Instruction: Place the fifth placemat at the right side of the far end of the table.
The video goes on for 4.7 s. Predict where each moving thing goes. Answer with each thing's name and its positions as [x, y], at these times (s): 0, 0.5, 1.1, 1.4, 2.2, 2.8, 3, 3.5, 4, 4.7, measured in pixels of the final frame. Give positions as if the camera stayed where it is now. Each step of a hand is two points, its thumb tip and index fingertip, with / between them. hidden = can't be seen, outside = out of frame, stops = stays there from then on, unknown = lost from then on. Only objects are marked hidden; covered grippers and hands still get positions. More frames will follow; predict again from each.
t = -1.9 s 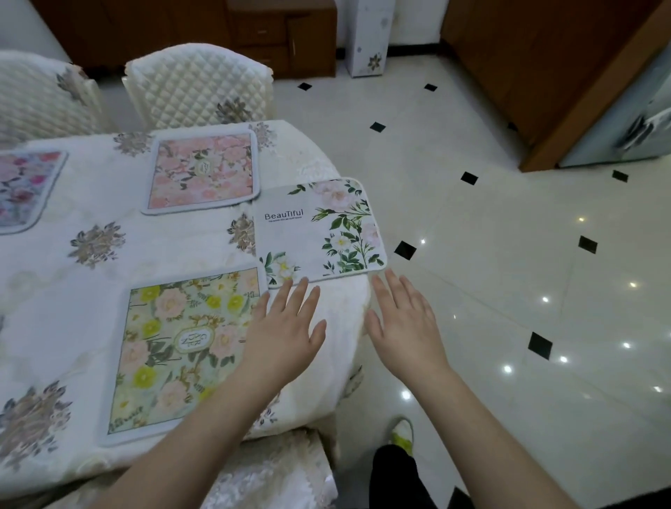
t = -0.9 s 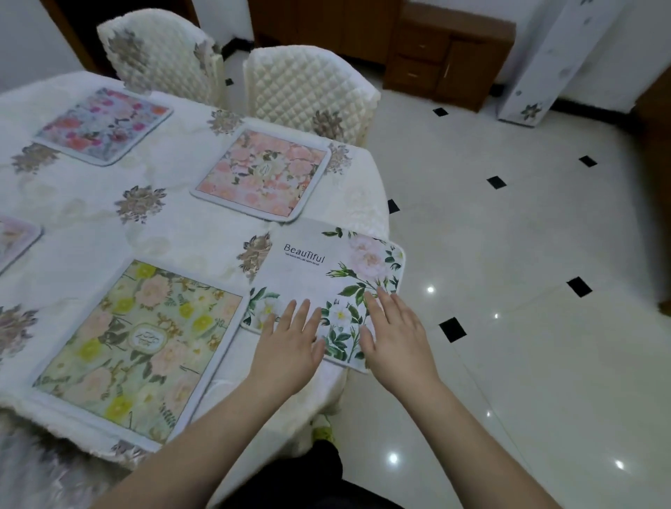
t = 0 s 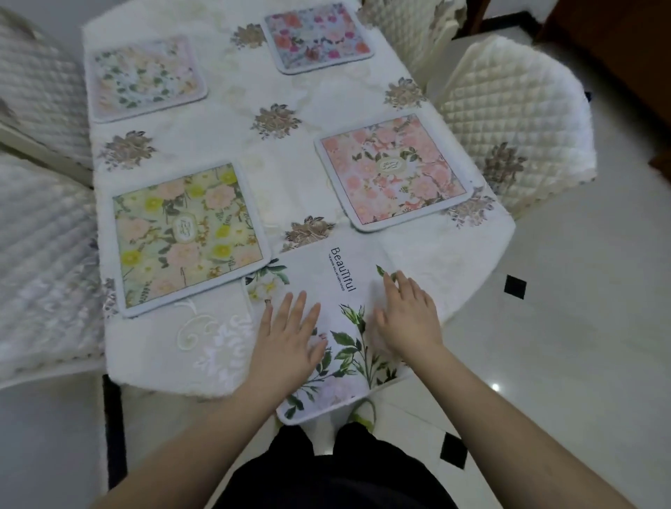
white floral placemat with 'Beautiful' text: [330, 323] [337, 322] [339, 330] [341, 358] [471, 486] outside outside outside outside outside
left hand: [323, 337]/[311, 308] [311, 350]/[294, 321] [272, 361]/[254, 342] [261, 370]/[263, 365] [373, 439]/[379, 423] outside outside outside outside outside
right hand: [381, 306]/[389, 274] [383, 298]/[389, 280] [404, 307]/[400, 302] [407, 335]/[405, 326] outside outside outside outside outside outside

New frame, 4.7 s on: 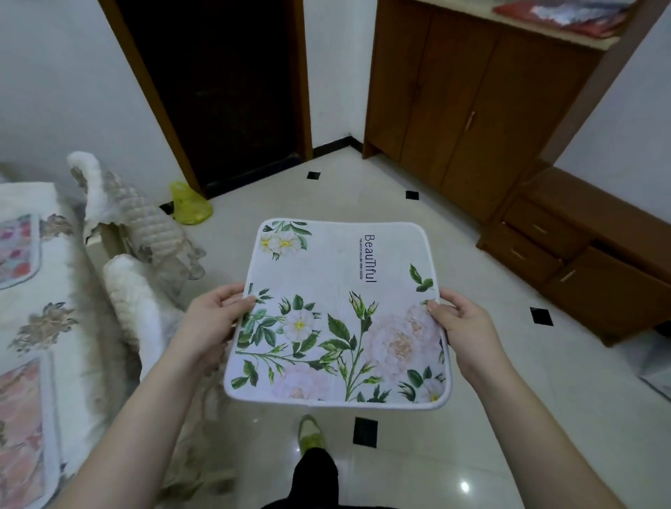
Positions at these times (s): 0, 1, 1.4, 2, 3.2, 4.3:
white floral placemat with 'Beautiful' text: [340, 309] [271, 161] [239, 134] [162, 113] [73, 97] outside
left hand: [255, 300]/[259, 290] [211, 164]/[210, 158] [182, 142]/[178, 136] [110, 124]/[105, 121] [35, 113]/[28, 111] outside
right hand: [429, 302]/[427, 290] [320, 141]/[317, 138] [278, 113]/[274, 109] [200, 90]/[196, 88] [92, 77]/[85, 75] outside

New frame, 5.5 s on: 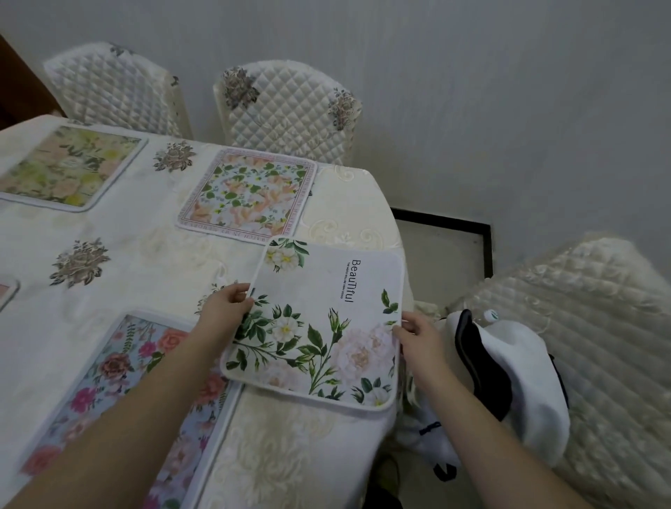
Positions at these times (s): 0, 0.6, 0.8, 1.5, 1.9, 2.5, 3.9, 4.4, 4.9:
left hand: [250, 299]/[250, 288] [249, 304]/[245, 292] [250, 305]/[245, 295] [246, 307]/[224, 288] [309, 333]/[301, 306] [271, 326]/[255, 300] [286, 337]/[280, 310] [251, 346]/[241, 318] [349, 379]/[339, 348]
right hand: [395, 329]/[392, 315] [390, 336]/[389, 332] [388, 336]/[392, 323] [393, 335]/[393, 324] [330, 311]/[332, 291] [364, 302]/[382, 275] [311, 351]/[328, 325] [353, 365]/[373, 335] [400, 404]/[412, 368]

